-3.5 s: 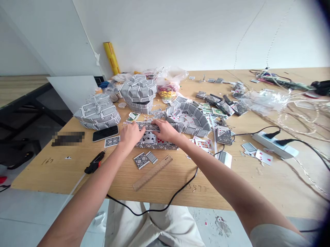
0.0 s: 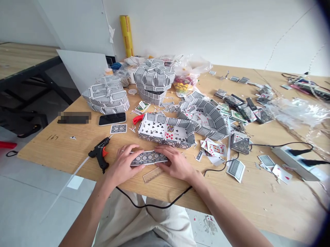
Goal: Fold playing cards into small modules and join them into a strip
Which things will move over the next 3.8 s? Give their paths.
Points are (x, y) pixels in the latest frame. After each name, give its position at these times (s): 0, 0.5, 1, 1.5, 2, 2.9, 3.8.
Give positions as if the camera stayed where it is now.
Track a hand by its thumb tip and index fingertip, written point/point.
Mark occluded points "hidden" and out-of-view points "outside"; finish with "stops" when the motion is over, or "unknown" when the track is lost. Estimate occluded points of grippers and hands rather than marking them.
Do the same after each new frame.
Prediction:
black-patterned playing card: (121, 152) (121, 152) (121, 152) (121, 152) (121, 152) (121, 152) (128, 152)
black-patterned playing card: (161, 156) (165, 156) (166, 157) (162, 158) (163, 157) (165, 157) (169, 157)
black-patterned playing card: (142, 159) (144, 158) (147, 158) (143, 158) (144, 156) (148, 155) (144, 154)
clear plastic ruler: (158, 171) (168, 170) (174, 169) stops
left hand: (141, 164)/(145, 152) (143, 165)/(143, 152) (146, 165)/(145, 155) (143, 164)/(141, 153) (146, 162)/(146, 149) (148, 160)/(149, 151) (134, 156)/(135, 148)
right hand: (157, 164)/(153, 151) (169, 163)/(166, 149) (187, 166)/(175, 154) (160, 164)/(156, 154) (159, 164)/(156, 151) (163, 162)/(158, 155) (145, 165)/(139, 150)

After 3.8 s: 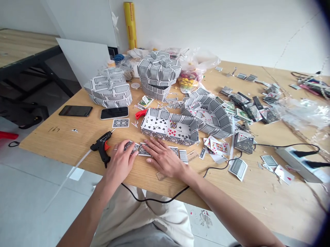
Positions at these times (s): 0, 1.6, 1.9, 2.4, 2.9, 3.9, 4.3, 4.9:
black-patterned playing card: (121, 123) (121, 123) (123, 121) (123, 123) (123, 122) (124, 122) (127, 122) (131, 122)
left hand: (136, 151)/(137, 144) (130, 124)/(120, 118) (129, 124)/(116, 114) (130, 125)/(119, 116) (129, 126)/(116, 116) (129, 127)/(117, 119) unknown
right hand: (147, 160)/(141, 146) (152, 155)/(150, 151) (152, 155)/(150, 151) (151, 157)/(148, 154) (151, 158)/(149, 157) stops

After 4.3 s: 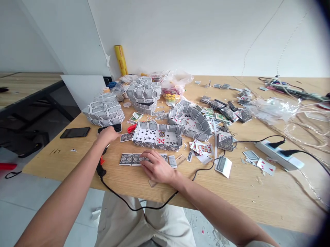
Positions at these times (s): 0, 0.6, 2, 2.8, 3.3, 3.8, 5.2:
black-patterned playing card: (121, 137) (125, 137) (144, 172) (145, 170) (145, 170) (145, 170) hidden
dark playing card box: hidden hidden hidden (236, 117) (233, 116) hidden (148, 172)
right hand: (143, 166)/(141, 166) (143, 166)/(141, 166) (176, 173)/(171, 172) (228, 119)/(233, 116) (225, 117)/(234, 116) unknown

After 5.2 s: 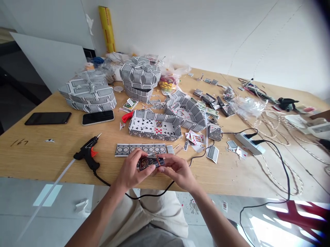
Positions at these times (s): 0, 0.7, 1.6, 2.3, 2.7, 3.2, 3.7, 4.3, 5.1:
dark playing card box: (151, 163) (156, 164) (157, 164) (157, 164) (158, 164) stops
left hand: (153, 164)/(148, 159) (155, 170)/(158, 161) (156, 168)/(158, 163) stops
right hand: (160, 168)/(157, 156) (164, 164)/(163, 157) (166, 164)/(163, 161) (167, 165)/(163, 163) (168, 165)/(163, 163) (171, 162)/(165, 164) (172, 162)/(169, 167) unknown

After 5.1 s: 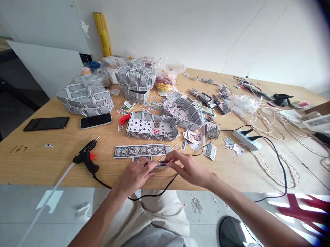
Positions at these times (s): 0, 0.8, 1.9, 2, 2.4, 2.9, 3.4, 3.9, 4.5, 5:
dark playing card box: (157, 165) (159, 166) (147, 167) (146, 167) (140, 162) (140, 160) stops
left hand: (153, 170)/(157, 164) (153, 170)/(159, 165) (148, 176)/(143, 158) (148, 177)/(142, 158) (144, 169)/(135, 153) stops
right hand: (168, 162)/(167, 163) (168, 161)/(169, 164) (170, 159)/(167, 159) (170, 162)/(168, 163) (177, 154)/(176, 154) (183, 121)/(184, 123) (156, 103)/(154, 100) (150, 103)/(153, 107) (153, 100)/(152, 100) (146, 153)/(149, 155)

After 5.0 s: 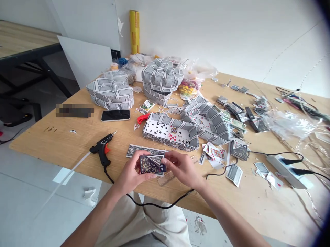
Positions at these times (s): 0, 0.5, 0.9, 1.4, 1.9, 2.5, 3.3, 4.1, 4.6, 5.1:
dark playing card box: (153, 164) (151, 166) (153, 165) (154, 169) (156, 176) (155, 179) (156, 178) (154, 174) stops
left hand: (156, 175)/(148, 156) (151, 167)/(152, 159) (153, 174)/(148, 160) (158, 178)/(156, 156) (158, 183)/(159, 164) (155, 187)/(162, 167) (157, 187)/(162, 166) (157, 182)/(157, 163) (157, 180)/(157, 161) (156, 176)/(158, 160)
right hand: (161, 160)/(162, 162) (163, 170)/(158, 162) (167, 152)/(164, 159) (161, 162)/(169, 173) (162, 169)/(169, 179) (165, 182)/(162, 177) (168, 180)/(158, 172) (171, 167)/(164, 170) (165, 163)/(166, 161) (162, 170)/(163, 168)

